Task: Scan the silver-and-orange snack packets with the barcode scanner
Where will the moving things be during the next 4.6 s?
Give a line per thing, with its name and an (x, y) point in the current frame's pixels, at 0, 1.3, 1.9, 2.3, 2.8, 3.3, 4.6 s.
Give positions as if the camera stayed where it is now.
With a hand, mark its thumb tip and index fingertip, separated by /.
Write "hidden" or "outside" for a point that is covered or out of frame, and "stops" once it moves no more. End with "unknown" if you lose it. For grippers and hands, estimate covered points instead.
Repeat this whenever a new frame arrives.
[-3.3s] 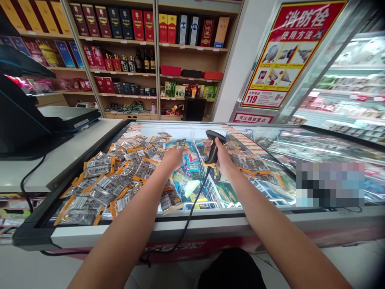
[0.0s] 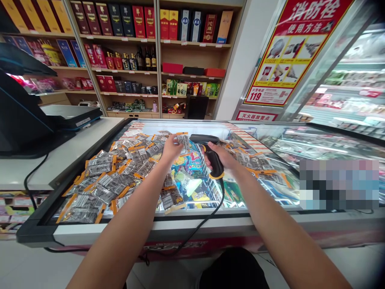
black and yellow barcode scanner: (211, 153) (214, 146) (208, 155) (208, 156) (208, 154) (206, 156) (209, 161)
silver-and-orange snack packet: (182, 142) (208, 147) hidden hidden hidden hidden hidden
silver-and-orange snack packet: hidden (180, 145) (173, 134) (172, 134) (182, 139) hidden hidden
left hand: (183, 147)/(182, 136) (177, 151)/(183, 146) (180, 139)/(171, 139) (174, 137)/(170, 137) (182, 145)/(182, 145) (172, 157)/(167, 152) (167, 132)/(170, 133)
right hand: (207, 141)/(204, 152) (213, 137)/(209, 146) (203, 145)/(203, 156) (202, 147)/(202, 157) (202, 146)/(203, 155) (200, 146)/(202, 155) (202, 152)/(203, 162)

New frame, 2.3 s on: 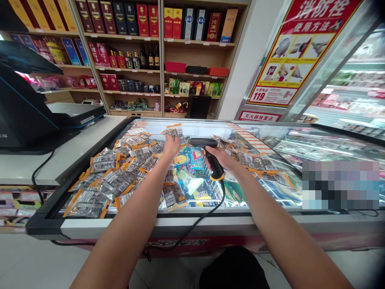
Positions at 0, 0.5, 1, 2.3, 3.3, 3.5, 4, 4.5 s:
silver-and-orange snack packet: (174, 132) (185, 138) hidden hidden hidden hidden hidden hidden
silver-and-orange snack packet: hidden hidden hidden (173, 144) (191, 152) (204, 150) hidden hidden
left hand: (177, 136)/(173, 136) (185, 144)/(185, 144) (174, 156)/(170, 151) (170, 131)/(173, 132) (185, 154)/(186, 152) (187, 172)/(186, 166) (178, 190)/(181, 177) (181, 186)/(182, 177)
right hand: (205, 146)/(204, 156) (205, 145)/(205, 154) (203, 145)/(204, 154) (205, 151)/(206, 161) (206, 141)/(202, 150) (206, 141)/(204, 150) (210, 139)/(210, 148) (212, 138)/(209, 146)

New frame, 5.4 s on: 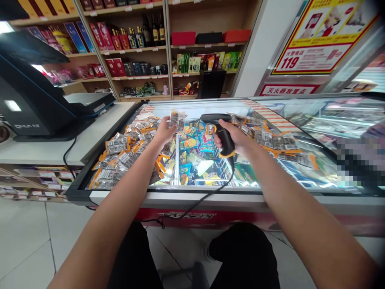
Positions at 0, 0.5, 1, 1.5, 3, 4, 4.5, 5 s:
black and yellow barcode scanner: (222, 132) (218, 137) (210, 142) (223, 131) (210, 143) (214, 145) (213, 140) (221, 130)
silver-and-orange snack packet: (177, 121) (173, 122) (200, 148) (212, 128) hidden hidden hidden hidden
silver-and-orange snack packet: hidden hidden hidden hidden (172, 131) (177, 134) (195, 146) (213, 146)
left hand: (177, 124)/(173, 119) (174, 130)/(169, 121) (189, 139)/(189, 136) (171, 148)/(173, 142) (176, 135)/(177, 130) (174, 130)/(174, 120) (185, 137)/(189, 128) (181, 168)/(179, 151)
right hand: (217, 117)/(217, 134) (211, 124)/(212, 138) (203, 127)/(200, 139) (217, 121)/(219, 132) (202, 131)/(200, 139) (205, 137)/(207, 148) (206, 129)/(204, 144) (215, 120)/(214, 130)

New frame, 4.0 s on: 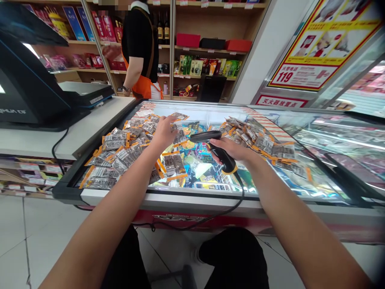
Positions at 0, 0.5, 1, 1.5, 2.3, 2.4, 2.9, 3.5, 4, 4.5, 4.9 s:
black and yellow barcode scanner: (218, 149) (218, 144) (224, 134) (223, 141) (219, 146) (219, 147) (209, 148) (216, 140) (218, 145) (216, 146) (217, 149)
silver-and-orange snack packet: (179, 135) (199, 149) (215, 149) hidden hidden hidden hidden hidden hidden hidden hidden
silver-and-orange snack packet: (174, 166) (174, 166) (174, 166) (182, 160) (178, 133) (178, 133) (198, 150) hidden hidden hidden hidden
silver-and-orange snack packet: hidden hidden hidden hidden hidden hidden hidden (180, 139) (185, 143) stops
left hand: (176, 131)/(177, 120) (187, 139)/(192, 130) (182, 170)/(179, 152) (185, 161)/(183, 153) (174, 129)/(172, 122) (173, 129)/(172, 122) (184, 144)/(187, 129) (178, 146)/(187, 141) (185, 147)/(183, 141) (184, 145)/(187, 136) (184, 144)/(184, 135)
right hand: (210, 140)/(209, 151) (212, 132)/(208, 147) (220, 124)/(217, 134) (215, 131)/(216, 140) (212, 136)/(214, 151) (212, 136)/(214, 151) (202, 133)/(199, 146) (211, 129)/(211, 141) (209, 133)/(211, 146) (206, 138)/(210, 149) (206, 139)/(210, 151)

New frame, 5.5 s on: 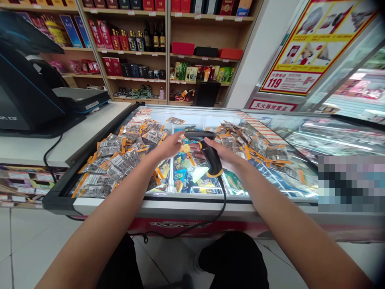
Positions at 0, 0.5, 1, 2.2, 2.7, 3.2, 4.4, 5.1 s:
silver-and-orange snack packet: hidden hidden (175, 145) (181, 148) (182, 148) (188, 148) hidden hidden
left hand: (178, 142)/(184, 134) (168, 144)/(176, 139) (176, 144)/(175, 139) (182, 152)/(180, 141) (184, 155)/(180, 142) (176, 143)/(181, 134) (179, 147)/(179, 138) (186, 150)/(185, 141)
right hand: (201, 137)/(196, 148) (206, 135)/(208, 145) (199, 146)/(203, 157) (201, 147)/(207, 157) (201, 147)/(207, 157) (197, 137)/(189, 148) (202, 140)/(206, 153) (206, 137)/(207, 148)

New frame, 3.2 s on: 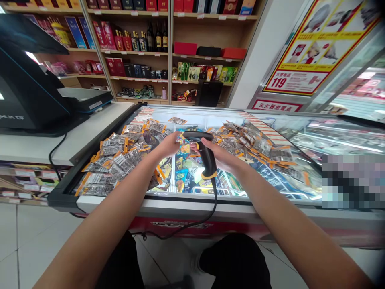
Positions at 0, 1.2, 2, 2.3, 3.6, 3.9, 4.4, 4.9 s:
black and yellow barcode scanner: (205, 151) (216, 152) (215, 149) (213, 147) (218, 139) (220, 152) stops
silver-and-orange snack packet: hidden (182, 144) (187, 146) (200, 148) hidden hidden hidden hidden
silver-and-orange snack packet: (177, 120) (177, 120) (177, 120) (177, 120) (190, 146) (183, 145) (190, 153) (191, 151)
left hand: (178, 143)/(184, 134) (181, 147)/(181, 138) (188, 150)/(187, 141) (193, 150)/(200, 142) (186, 149)/(193, 148) (178, 149)/(183, 144) (188, 162)/(190, 138) (189, 161)/(188, 145)
right hand: (199, 137)/(191, 148) (205, 140)/(208, 153) (208, 137)/(209, 148) (208, 133)/(203, 144) (215, 128)/(212, 141) (210, 141)/(217, 156) (209, 142)/(214, 157) (209, 140)/(211, 153)

